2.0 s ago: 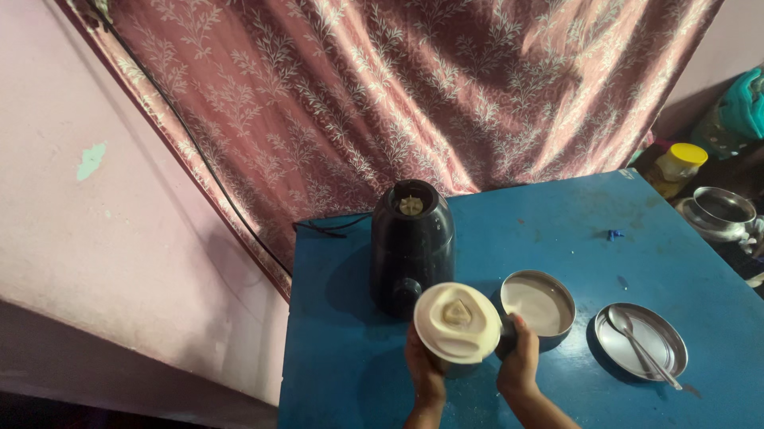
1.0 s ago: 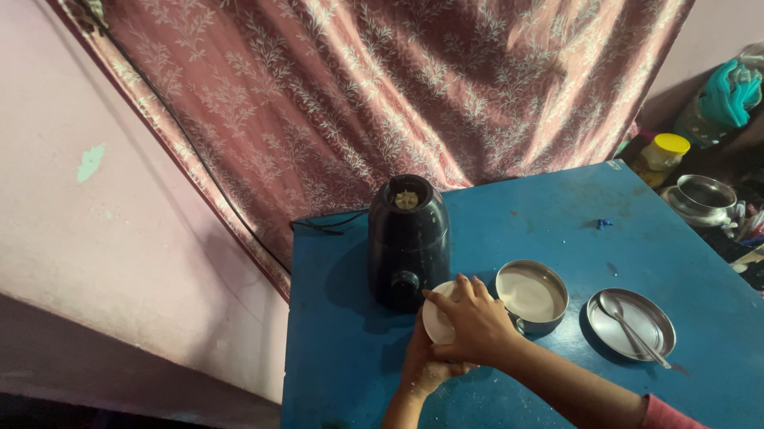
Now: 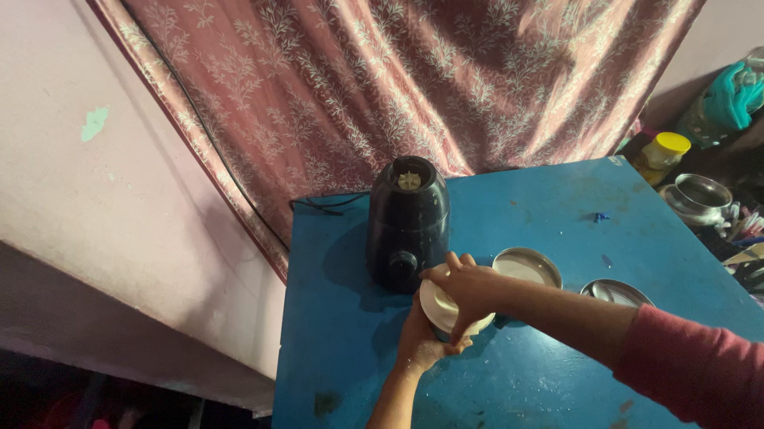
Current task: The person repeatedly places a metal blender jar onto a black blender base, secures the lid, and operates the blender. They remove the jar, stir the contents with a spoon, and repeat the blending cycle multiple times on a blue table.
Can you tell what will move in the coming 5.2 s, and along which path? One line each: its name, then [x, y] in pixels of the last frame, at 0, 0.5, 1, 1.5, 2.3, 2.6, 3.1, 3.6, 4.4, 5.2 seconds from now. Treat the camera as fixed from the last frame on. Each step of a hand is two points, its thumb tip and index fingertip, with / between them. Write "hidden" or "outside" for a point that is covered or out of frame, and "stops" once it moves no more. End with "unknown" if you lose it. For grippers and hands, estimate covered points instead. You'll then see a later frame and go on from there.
steel blender jar with black handle: [454, 315] [455, 313] [455, 305] [452, 303] [458, 310] [466, 316] [472, 319] [478, 324] stops
cream plastic jar lid: [456, 299] [456, 298] [551, 275] [534, 348] [549, 355] stops
metal spoon: [606, 297] [606, 297] [606, 297] [606, 297] [626, 290] [495, 295] [476, 309] [487, 338] [486, 312] [491, 323]
left hand: [475, 351]/[434, 279] [474, 348]/[432, 278] [470, 347]/[438, 282] [470, 343]/[437, 286] [477, 348]/[438, 291] [480, 351]/[441, 294] [479, 361]/[443, 296] [480, 367]/[444, 297] stops
right hand: [462, 349]/[420, 276] [464, 341]/[421, 273] [589, 286]/[552, 251] [568, 359]/[559, 337] [632, 299]/[635, 296] [530, 313]/[509, 297] [510, 328]/[501, 323] [509, 337]/[502, 339] [496, 320]/[490, 310] [513, 347]/[509, 339]

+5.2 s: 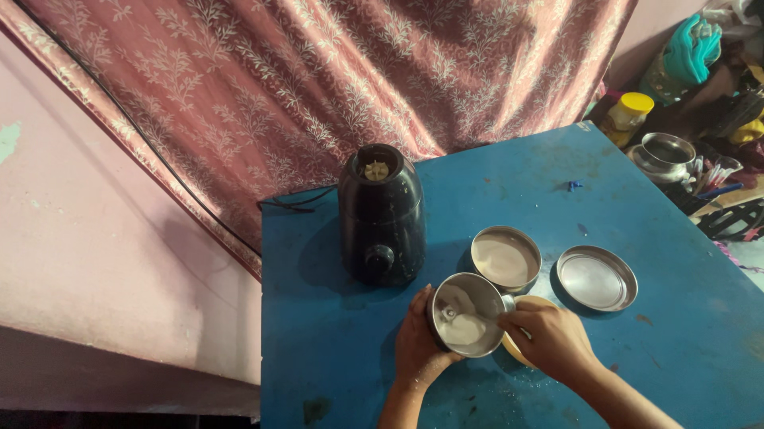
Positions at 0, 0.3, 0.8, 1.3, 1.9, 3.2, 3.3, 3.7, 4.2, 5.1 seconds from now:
steel blender jar with black handle: [466, 315] [471, 319] [465, 316] [469, 322] [463, 312] [473, 315] [471, 311] [471, 314] [476, 315] [482, 321]
metal spoon: [480, 313] [478, 332] [485, 312] [487, 329] [475, 305] [482, 319] [469, 316] [481, 338] [492, 338] [497, 343]
left hand: [473, 355]/[427, 289] [477, 356]/[430, 295] [477, 354]/[427, 292] [479, 351]/[430, 294] [473, 349]/[427, 289] [485, 346]/[432, 294] [482, 343]/[430, 293] [485, 348]/[432, 290] [486, 351]/[438, 291] [483, 353]/[444, 296]
right hand: [505, 329]/[500, 321] [505, 327]/[498, 330] [510, 315]/[502, 308] [514, 336]/[494, 328] [503, 326]/[480, 310] [494, 327]/[495, 326] [488, 335]/[477, 322] [507, 355]/[486, 339] [516, 343]/[504, 332] [514, 339]/[505, 336]

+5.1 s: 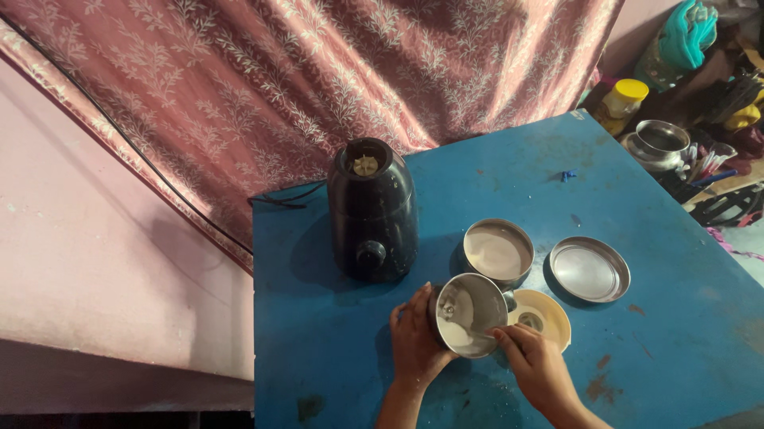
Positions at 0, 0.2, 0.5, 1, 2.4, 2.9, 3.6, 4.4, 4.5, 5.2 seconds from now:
steel blender jar with black handle: [469, 315] [467, 311] [445, 300] [445, 300] [445, 299] [440, 296] stops
metal spoon: [485, 336] [478, 329] [477, 315] [475, 303] [475, 295] [475, 302] [583, 262] [583, 278] stops
left hand: [471, 347]/[431, 291] [471, 346]/[426, 287] [460, 338]/[420, 284] [455, 338]/[416, 285] [461, 335]/[416, 283] [460, 335]/[419, 285] [461, 328]/[409, 285] [479, 346]/[469, 347] [491, 345]/[480, 338] [510, 323]/[512, 321]
right hand: [501, 333]/[492, 329] [508, 321]/[486, 325] [515, 307]/[491, 312] [509, 302]/[486, 304] [508, 291]/[494, 289] [494, 320]/[483, 299] [602, 271]/[600, 266] [584, 309]/[606, 291] [573, 315]/[582, 306] [584, 307]/[580, 294]

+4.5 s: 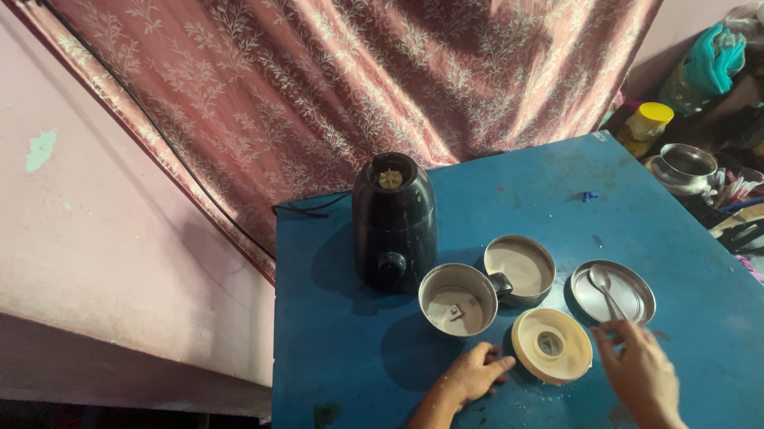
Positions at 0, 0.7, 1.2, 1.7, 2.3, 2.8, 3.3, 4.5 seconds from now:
cream plastic jar lid: [552, 346] [563, 325] [480, 260] [457, 295] [458, 292] [463, 290] [463, 292] [463, 298]
left hand: [511, 359]/[499, 352] [533, 336]/[535, 335] [439, 282]/[440, 260] [445, 316]/[421, 271] [460, 344]/[428, 272] [461, 343]/[449, 262] [458, 329]/[433, 270] [445, 311]/[430, 274]
right hand: [598, 333]/[607, 325] [610, 325]/[606, 312] [524, 270]/[524, 250] [500, 296]/[488, 280] [486, 332]/[462, 261] [489, 336]/[465, 258] [491, 340]/[463, 257] [486, 347]/[467, 261]

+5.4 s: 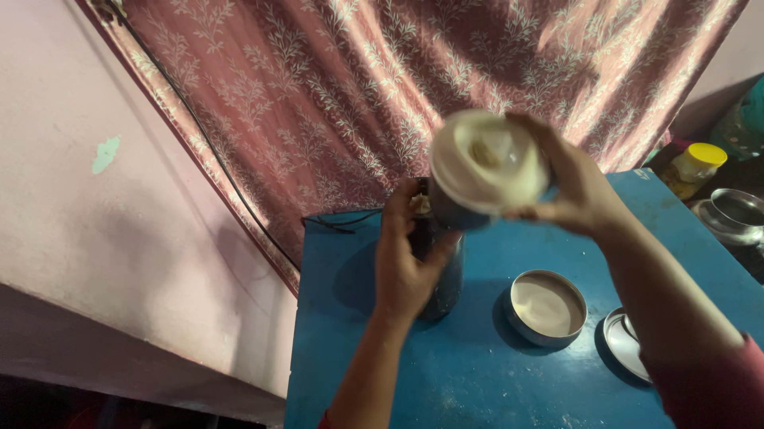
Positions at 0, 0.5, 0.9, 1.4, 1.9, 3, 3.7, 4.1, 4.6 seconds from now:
steel blender jar with black handle: [475, 188] [426, 170] [426, 182] [420, 185] [428, 185] stops
cream plastic jar lid: [488, 161] [426, 135] [425, 149] [421, 151] [426, 153] stops
black blender control knob: [415, 292] [415, 292] [421, 291] [417, 293] [421, 292] [431, 291] stops
left hand: [457, 237]/[410, 187] [419, 275]/[401, 271] [426, 282]/[401, 301] [428, 285]/[401, 309] [437, 286]/[410, 310] [450, 288]/[424, 315] [450, 288]/[420, 302] [450, 289]/[421, 307] [449, 291]/[422, 308]
right hand: [506, 222]/[518, 116] [444, 170]/[441, 99] [449, 184]/[437, 118] [423, 189]/[442, 123] [436, 190]/[389, 133] [449, 185]/[388, 142] stops

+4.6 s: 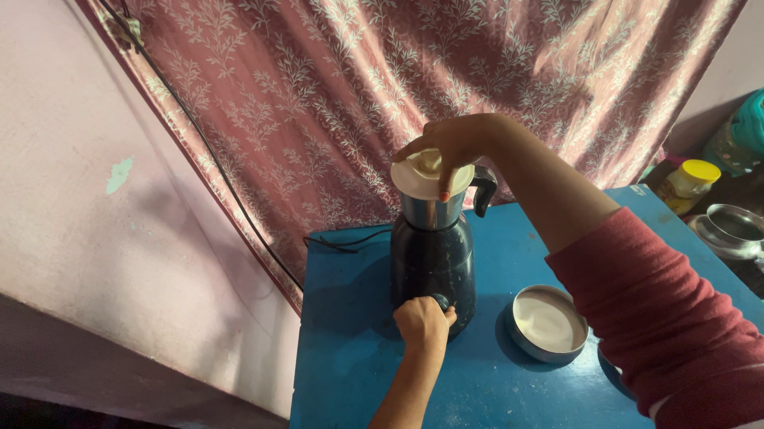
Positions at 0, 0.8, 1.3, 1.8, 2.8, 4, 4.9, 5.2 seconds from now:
left hand: [453, 307]/[427, 325] [455, 305]/[427, 321] [453, 306]/[428, 323] [453, 301]/[427, 323] [451, 298]/[424, 326] [443, 221]/[392, 178] [453, 227]/[403, 178] [451, 231]/[402, 184]
right hand: [451, 202]/[396, 160] [455, 201]/[396, 161] [452, 201]/[395, 160] [454, 201]/[396, 161] [450, 204]/[395, 159] [483, 161]/[473, 174] [485, 158]/[476, 179] [485, 153]/[479, 178]

